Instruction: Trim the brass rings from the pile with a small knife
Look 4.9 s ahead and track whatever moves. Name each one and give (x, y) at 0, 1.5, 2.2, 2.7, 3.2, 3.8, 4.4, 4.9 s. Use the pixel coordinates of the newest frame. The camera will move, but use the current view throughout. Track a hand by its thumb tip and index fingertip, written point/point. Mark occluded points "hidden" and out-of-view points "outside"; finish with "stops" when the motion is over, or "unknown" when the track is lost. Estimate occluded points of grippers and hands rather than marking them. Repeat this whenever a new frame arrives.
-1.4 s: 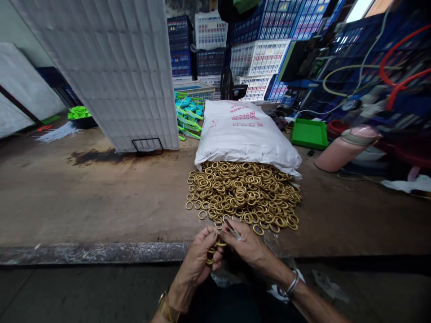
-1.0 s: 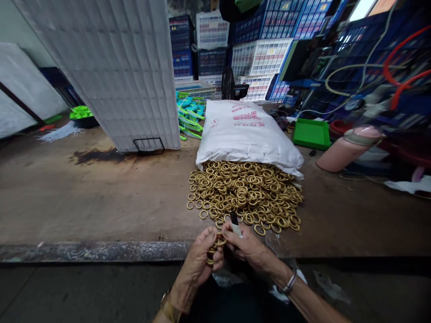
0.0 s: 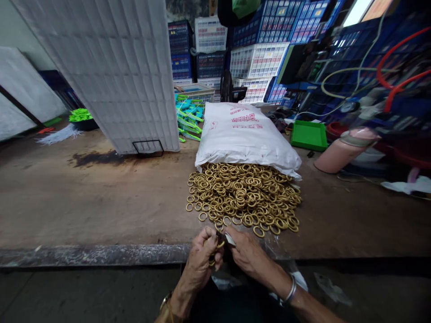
small knife with white-wrapped handle: (228, 239) (248, 220) (258, 228) (259, 235) (256, 244) (251, 250) (252, 233) (277, 235)
brass ring: hidden (239, 223) (246, 240) (246, 250) (242, 261) (245, 275) (247, 272) hidden
left hand: (215, 238)/(214, 241) (245, 265)/(244, 265) (237, 252)/(236, 237) (245, 253)/(249, 259) (243, 264)/(243, 269) (249, 280)/(245, 284) (248, 265)/(251, 268) (261, 238)/(252, 230)
right hand: (235, 249)/(224, 242) (237, 219)/(236, 225) (247, 234)/(247, 235) (247, 239)/(248, 247) (246, 248)/(248, 263) (265, 260)/(255, 255) (264, 240)/(256, 229) (266, 232)/(265, 239)

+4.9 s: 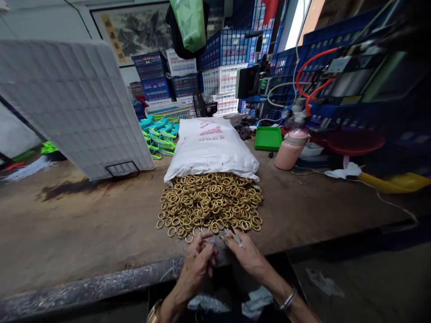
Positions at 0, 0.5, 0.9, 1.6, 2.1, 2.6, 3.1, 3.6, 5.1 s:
small knife with white-wrapped handle: (236, 237) (230, 237) (228, 241) (220, 248) (218, 233) (217, 230) (223, 233) (220, 234) (212, 230)
brass ring: (223, 239) (217, 243) (215, 246) (211, 248) (205, 254) hidden hidden hidden hidden
bunch of brass rings: hidden hidden hidden hidden (197, 272) (197, 262) hidden hidden (193, 263)
brass ring: hidden hidden hidden hidden hidden (218, 223) (211, 238) (211, 237) hidden
left hand: (216, 243)/(214, 236) (217, 242)/(214, 249) (214, 245)/(216, 258) (211, 246)/(211, 254) (202, 246)/(209, 255) (201, 241)/(202, 246) (210, 238)/(212, 246) (209, 237)/(211, 250) (197, 244)/(201, 245)
right hand: (226, 236)/(227, 243) (220, 238)/(221, 249) (219, 238)/(220, 247) (229, 256)/(219, 250) (222, 237)/(218, 225) (222, 232)/(219, 229) (213, 231)/(217, 239) (212, 231)/(213, 241) (222, 235)/(216, 228)

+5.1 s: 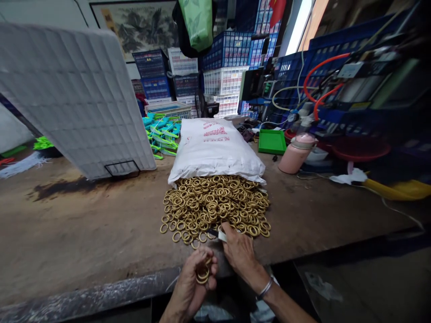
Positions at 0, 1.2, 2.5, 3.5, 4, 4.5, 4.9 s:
small knife with white-wrapped handle: (219, 235) (229, 239) (219, 251) (227, 241) (226, 247) (226, 239) (225, 243)
bunch of brass rings: (203, 273) hidden hidden (202, 268) (198, 255) (198, 258) (200, 262)
brass ring: (223, 229) (214, 244) (212, 250) hidden hidden hidden hidden
left hand: (207, 251)/(210, 252) (213, 242)/(213, 249) (211, 244)/(211, 253) (207, 247)/(209, 252) (209, 243)/(208, 255) (210, 243)/(212, 250) (211, 247)/(211, 258)
right hand: (229, 241)/(222, 233) (217, 240)/(219, 249) (225, 255)/(217, 253) (234, 244)/(227, 241) (216, 246)/(220, 254) (214, 242)/(219, 250) (215, 244)/(216, 249)

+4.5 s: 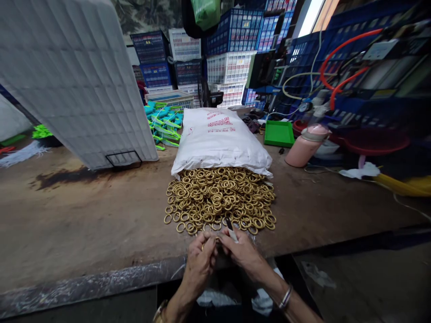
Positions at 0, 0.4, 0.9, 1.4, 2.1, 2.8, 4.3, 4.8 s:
small knife with white-wrapped handle: (231, 231) (231, 234) (224, 240) (220, 244) (230, 237) (234, 228) (237, 231) (230, 239)
bunch of brass rings: (203, 249) (205, 253) (206, 259) (206, 261) (207, 276) (210, 254) hidden hidden
brass ring: (218, 239) (218, 239) (215, 239) (212, 245) (217, 252) hidden hidden hidden
brass ring: hidden hidden hidden hidden hidden (237, 219) (225, 237) (224, 238)
left hand: (216, 235)/(216, 242) (217, 238)/(215, 249) (211, 235)/(212, 242) (212, 237)/(212, 245) (212, 247)/(213, 255) (214, 236)/(216, 241) (225, 235)/(226, 246) (225, 232)/(222, 243)
right hand: (219, 233)/(224, 242) (220, 236)/(221, 240) (229, 246)/(222, 246) (232, 253)/(221, 245) (241, 245)/(232, 239) (244, 235)/(237, 221) (228, 230)/(228, 237) (236, 247)/(228, 243)

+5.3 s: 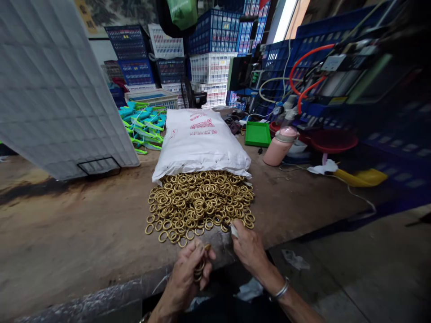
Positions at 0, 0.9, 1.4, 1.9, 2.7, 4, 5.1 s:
small knife with white-wrapped handle: (233, 230) (223, 238) (219, 234) (221, 231) (224, 226) (219, 232) (233, 227)
bunch of brass rings: (199, 270) hidden hidden hidden (194, 269) (193, 249) (194, 281)
brass ring: hidden (214, 237) (206, 237) (205, 239) (201, 244) hidden hidden
brass ring: hidden hidden hidden hidden (222, 230) (207, 235) (208, 254)
left hand: (203, 245)/(208, 256) (208, 234)/(209, 234) (206, 238)/(207, 249) (203, 239)/(204, 251) (199, 244)/(202, 253) (208, 239)/(209, 245) (204, 254)/(205, 260)
right hand: (238, 234)/(232, 230) (232, 242)/(222, 235) (209, 232)/(212, 244) unknown

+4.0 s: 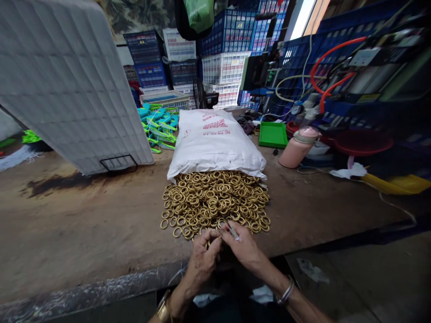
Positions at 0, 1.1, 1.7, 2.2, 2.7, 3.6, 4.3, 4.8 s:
small knife with white-wrapped handle: (233, 231) (247, 228) (237, 232) (236, 230) (230, 232) (222, 243) (210, 214) (222, 229)
bunch of brass rings: (207, 246) (210, 276) (207, 267) (204, 248) (205, 250) (203, 251) (200, 268) (200, 261)
brass ring: (221, 233) (224, 252) hidden hidden hidden hidden hidden hidden
brass ring: hidden hidden (238, 226) (226, 239) (218, 238) (215, 243) hidden hidden
left hand: (222, 237)/(224, 243) (220, 251)/(220, 258) (210, 244)/(213, 251) (217, 241)/(218, 234) (218, 242)/(221, 249) (218, 243)/(216, 251) (206, 242)/(209, 244) (205, 242)/(204, 245)
right hand: (222, 229)/(225, 237) (251, 234)/(246, 233) (241, 235)/(238, 231) (227, 234)/(230, 239) (220, 234)/(224, 244) (230, 247)/(223, 242) (220, 220)/(213, 208) (229, 232)/(222, 227)

